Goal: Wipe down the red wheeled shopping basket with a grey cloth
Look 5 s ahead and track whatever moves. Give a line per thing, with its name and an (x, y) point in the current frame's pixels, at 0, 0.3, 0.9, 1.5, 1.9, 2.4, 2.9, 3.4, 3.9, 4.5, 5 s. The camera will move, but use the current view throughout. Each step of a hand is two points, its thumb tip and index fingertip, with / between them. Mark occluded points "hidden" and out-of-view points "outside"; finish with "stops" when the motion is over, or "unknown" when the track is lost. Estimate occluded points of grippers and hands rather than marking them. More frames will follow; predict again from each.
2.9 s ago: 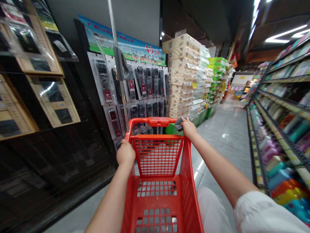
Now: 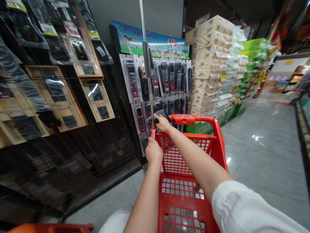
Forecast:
grey cloth: (160, 119) (159, 123) (157, 134) (158, 132) (176, 113) (175, 117) (161, 116) (168, 116) (182, 119) (162, 117) (159, 119)

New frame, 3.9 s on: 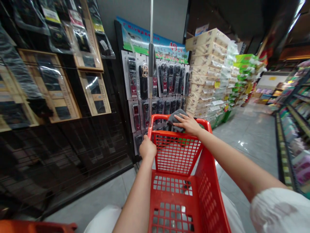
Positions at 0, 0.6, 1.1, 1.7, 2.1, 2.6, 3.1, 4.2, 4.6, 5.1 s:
grey cloth: (177, 119) (159, 116) (156, 117) (185, 120) (196, 120) (199, 121) (175, 134) (181, 134) (154, 133) (160, 134)
right hand: (182, 127)/(173, 125) (162, 116)/(157, 115) (157, 123)/(149, 121) (188, 128)/(181, 127) (202, 124)/(194, 124) (204, 127)/(199, 123) (175, 138)/(173, 133) (177, 137)/(172, 129) (151, 133)/(149, 129) (153, 143)/(148, 135)

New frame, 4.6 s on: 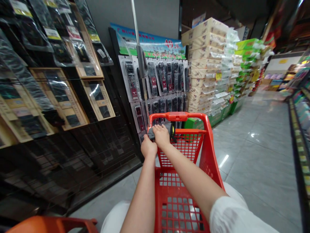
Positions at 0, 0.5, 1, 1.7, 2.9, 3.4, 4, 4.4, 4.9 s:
grey cloth: (157, 132) (163, 132) (183, 142) (186, 143) (191, 146) (170, 142) (163, 148) (161, 143) (165, 154)
right hand: (154, 132)/(152, 128) (157, 141)/(152, 134) (180, 147)/(174, 140) (182, 150)/(179, 141) (184, 151)/(190, 141) (164, 148)/(163, 137) (158, 154)/(153, 148) (156, 145)/(152, 139) (158, 155)/(155, 152)

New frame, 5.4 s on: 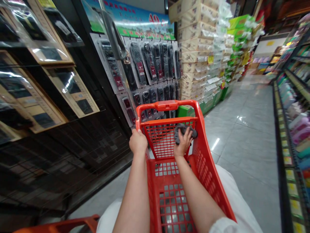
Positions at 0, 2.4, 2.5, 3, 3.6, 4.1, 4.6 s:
grey cloth: (184, 133) (184, 147) (182, 149) (172, 139) (174, 134) (164, 128) (187, 116)
left hand: (139, 131)/(139, 132) (139, 130)/(139, 132) (139, 130)/(139, 132) (139, 131)/(139, 133) (141, 130)/(139, 129) (160, 132)/(158, 124) (155, 130)/(158, 127)
right hand: (178, 140)/(177, 129) (180, 150)/(183, 141) (177, 151)/(182, 144) (167, 140)/(171, 140) (178, 129)/(178, 127) (167, 124)/(170, 121) (183, 119)/(190, 109)

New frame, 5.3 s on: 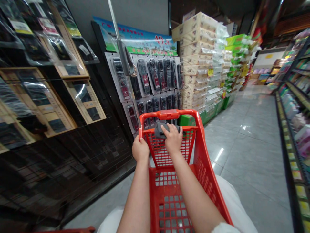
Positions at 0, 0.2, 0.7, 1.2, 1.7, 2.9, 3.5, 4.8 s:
grey cloth: (166, 130) (178, 132) (167, 158) (160, 149) (162, 169) (173, 167) (182, 141) (156, 174)
right hand: (169, 135)/(162, 126) (179, 139)/(173, 129) (168, 162)/(160, 159) (160, 154)/(153, 150) (161, 171)/(156, 169) (173, 170)/(167, 169) (184, 147)/(177, 141) (157, 176)/(153, 174)

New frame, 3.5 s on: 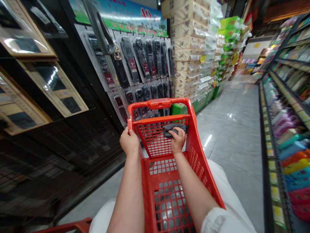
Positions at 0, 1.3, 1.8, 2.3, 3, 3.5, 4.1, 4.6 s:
grey cloth: (174, 130) (149, 164) (141, 143) (138, 143) (128, 139) (129, 139) (132, 143) (134, 201)
red wheeled shopping basket: (167, 162) hidden (169, 167) (171, 166) (170, 170) (168, 167) (168, 167) (169, 170)
right hand: (176, 137)/(168, 131) (150, 166)/(145, 165) (143, 147)/(141, 142) (136, 145)/(134, 141) (127, 141)/(128, 133) (131, 142)/(127, 134) (133, 148)/(129, 143) (133, 199)/(127, 196)

